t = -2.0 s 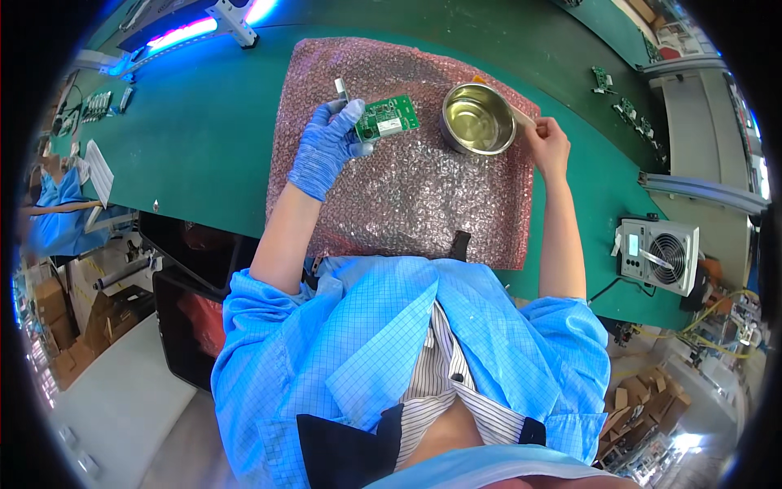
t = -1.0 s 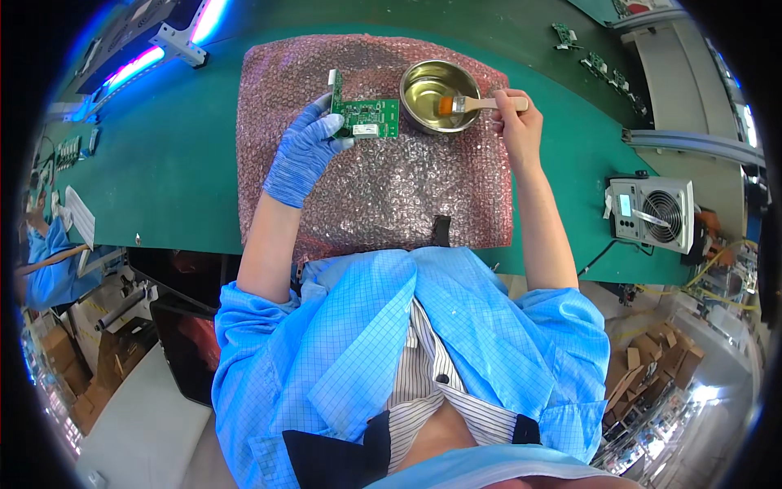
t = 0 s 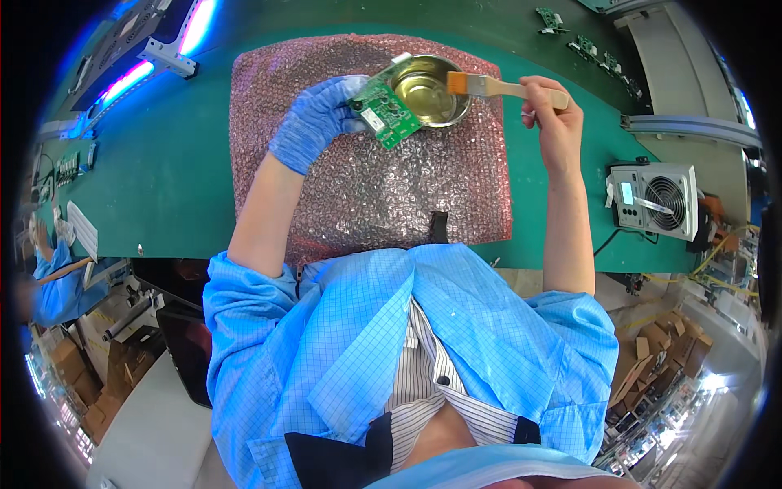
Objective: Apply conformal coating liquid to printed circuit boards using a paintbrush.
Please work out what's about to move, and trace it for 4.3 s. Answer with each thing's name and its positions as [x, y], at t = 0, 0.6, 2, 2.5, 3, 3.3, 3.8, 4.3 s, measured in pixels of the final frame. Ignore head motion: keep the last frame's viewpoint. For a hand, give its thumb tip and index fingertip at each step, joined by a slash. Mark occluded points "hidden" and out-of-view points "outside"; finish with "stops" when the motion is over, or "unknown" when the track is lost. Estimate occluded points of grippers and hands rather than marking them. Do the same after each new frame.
wooden paintbrush with orange bristles: [503, 89] [448, 102] [443, 107] [430, 94] [485, 50] [522, 32] [524, 6] outside
green L-shaped circuit board: [386, 115] [398, 132] [364, 92] [357, 73] [301, 33] [250, 12] [217, 5] [217, 5]
green L-shaped circuit board: [550, 20] [550, 20] [550, 20] [550, 20] [550, 20] [550, 20] outside outside
left hand: [350, 82]/[366, 83] [378, 93]/[386, 87] [339, 76]/[342, 63] [326, 68]/[325, 58] [275, 32]/[273, 35] [241, 24]/[237, 28] [276, 36]/[265, 34] [337, 16]/outside
right hand: [533, 87]/[524, 84] [463, 100]/[459, 96] [460, 101]/[458, 102] [442, 86]/[440, 92] [505, 68]/[504, 59] [521, 42]/[521, 39] [527, 30]/[520, 18] outside

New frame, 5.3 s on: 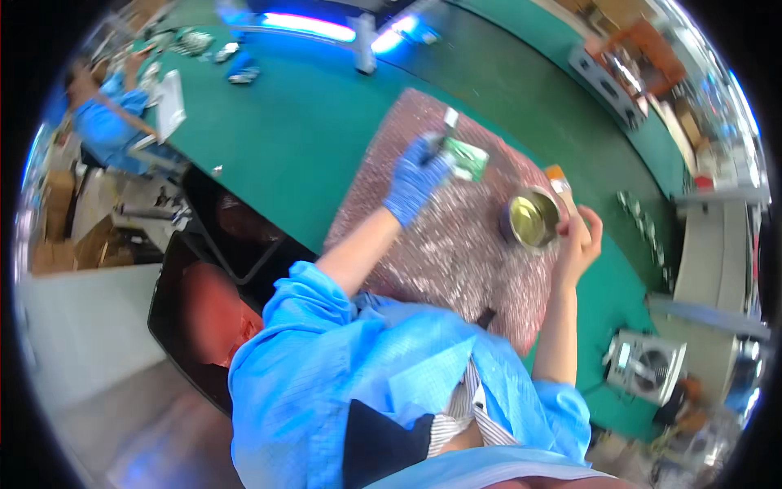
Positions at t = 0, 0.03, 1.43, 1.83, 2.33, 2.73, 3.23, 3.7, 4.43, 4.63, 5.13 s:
wooden paintbrush with orange bristles: [566, 198] [567, 205] [581, 238] [547, 228] [555, 239] [537, 246] [539, 242] [550, 221] [607, 194] [618, 186] [607, 162]
green L-shaped circuit board: [463, 158] [464, 162] [499, 214] [499, 230] [501, 211] [499, 213] [496, 202] [502, 177] [454, 77] [421, 36] [421, 36]
green L-shaped circuit board: [631, 204] [631, 204] [631, 204] [631, 204] [631, 204] [631, 204] [631, 204] [631, 204] [631, 204] [631, 204] [604, 168]
left hand: [450, 159]/[443, 139] [447, 158]/[441, 140] [498, 183]/[500, 180] [507, 193]/[508, 191] [502, 185]/[504, 180] [501, 189]/[503, 181] [495, 178]/[497, 168] [491, 164]/[489, 148] [445, 75]/[437, 70] [416, 70]/[413, 68] [442, 82]/[435, 76]
right hand: [576, 213]/[574, 210] [579, 219]/[575, 217] [599, 246]/[593, 241] [561, 236]/[557, 229] [569, 243]/[563, 239] [551, 241]/[548, 239] [561, 239]/[554, 240] [564, 225]/[558, 227] [605, 198]/[607, 195] [610, 191]/[613, 190] [599, 173]/[602, 168]

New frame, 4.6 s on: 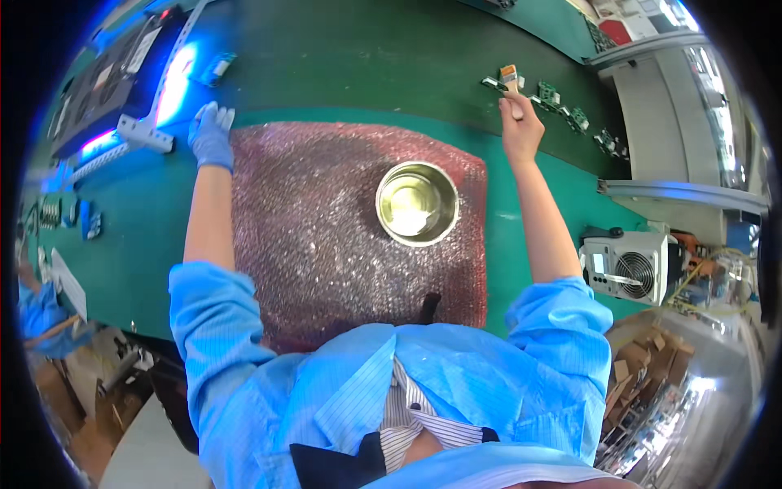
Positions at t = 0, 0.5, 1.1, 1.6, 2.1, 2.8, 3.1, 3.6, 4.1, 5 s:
wooden paintbrush with orange bristles: [513, 90] [490, 62] [367, 78] [460, 177] [450, 206] [510, 210] [454, 222] [427, 237] [413, 232] [434, 226]
green L-shaped circuit board: [506, 83] [492, 76] [351, 126] [293, 185] [323, 199] [342, 209] [374, 231] [372, 232] [373, 224] [354, 194]
left hand: [216, 105]/[214, 103] [243, 102]/[235, 99] [360, 158]/[328, 114] [271, 204]/[263, 183] [289, 206]/[293, 185] [308, 204]/[318, 184] [349, 216]/[359, 193] [350, 215]/[356, 191] [348, 207]/[351, 183] [327, 197]/[328, 173]
right hand: [506, 101]/[510, 97] [485, 79]/[486, 71] [353, 119]/[373, 101] [489, 186]/[481, 184] [478, 197]/[467, 200] [541, 206]/[529, 206] [481, 227]/[473, 211] [439, 241]/[435, 227] [426, 236]/[422, 222] [449, 227]/[445, 223]

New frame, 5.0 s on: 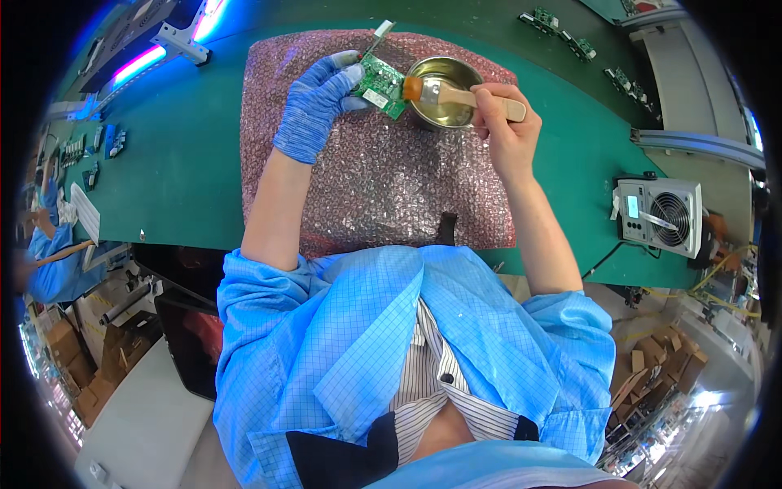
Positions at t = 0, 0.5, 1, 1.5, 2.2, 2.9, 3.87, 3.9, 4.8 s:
wooden paintbrush with orange bristles: [462, 98] [445, 104] [528, 87] [552, 108] [561, 116] stops
green L-shaped circuit board: [382, 86] [372, 71] [322, 31] outside stops
left hand: [355, 70]/[358, 57] [343, 63]/[339, 52] [289, 26]/[285, 26] [227, 59]/[222, 57] [157, 173]/[145, 186] unknown
right hand: [478, 97]/[474, 98] [462, 98]/[458, 105] [543, 107]/[542, 97] [547, 118]/[547, 119] [535, 119]/[552, 110] stops

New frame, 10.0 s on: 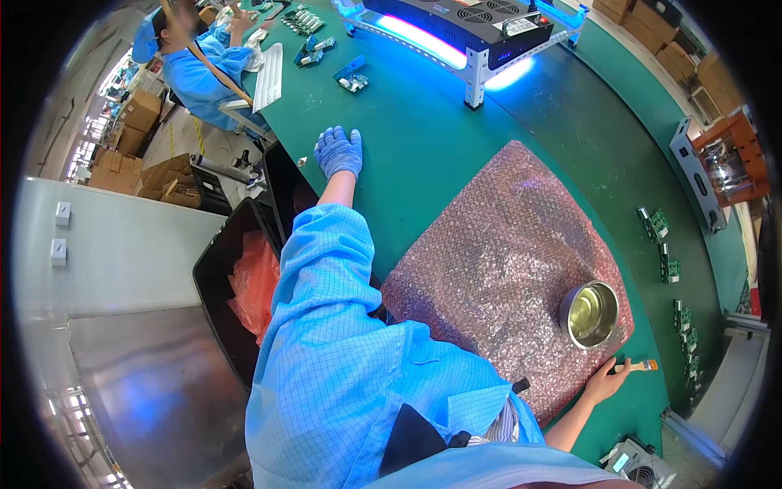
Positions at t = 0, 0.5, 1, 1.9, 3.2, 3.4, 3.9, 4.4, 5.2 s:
wooden paintbrush with orange bristles: [635, 367] [635, 367] [634, 365] [638, 362] [598, 338] [596, 335] [618, 362] [614, 346] [594, 350]
green L-shaped circuit board: [656, 222] [656, 222] [656, 222] [657, 233] [552, 298] [562, 300] [578, 315] [582, 337] [584, 326]
left hand: [355, 132]/[336, 127] [355, 133]/[336, 128] [483, 132]/[479, 112] [628, 191]/[616, 184] [511, 239]/[510, 236] [517, 242]/[519, 236] [548, 242]/[550, 241] [581, 277]/[582, 273] [579, 274]/[581, 267]

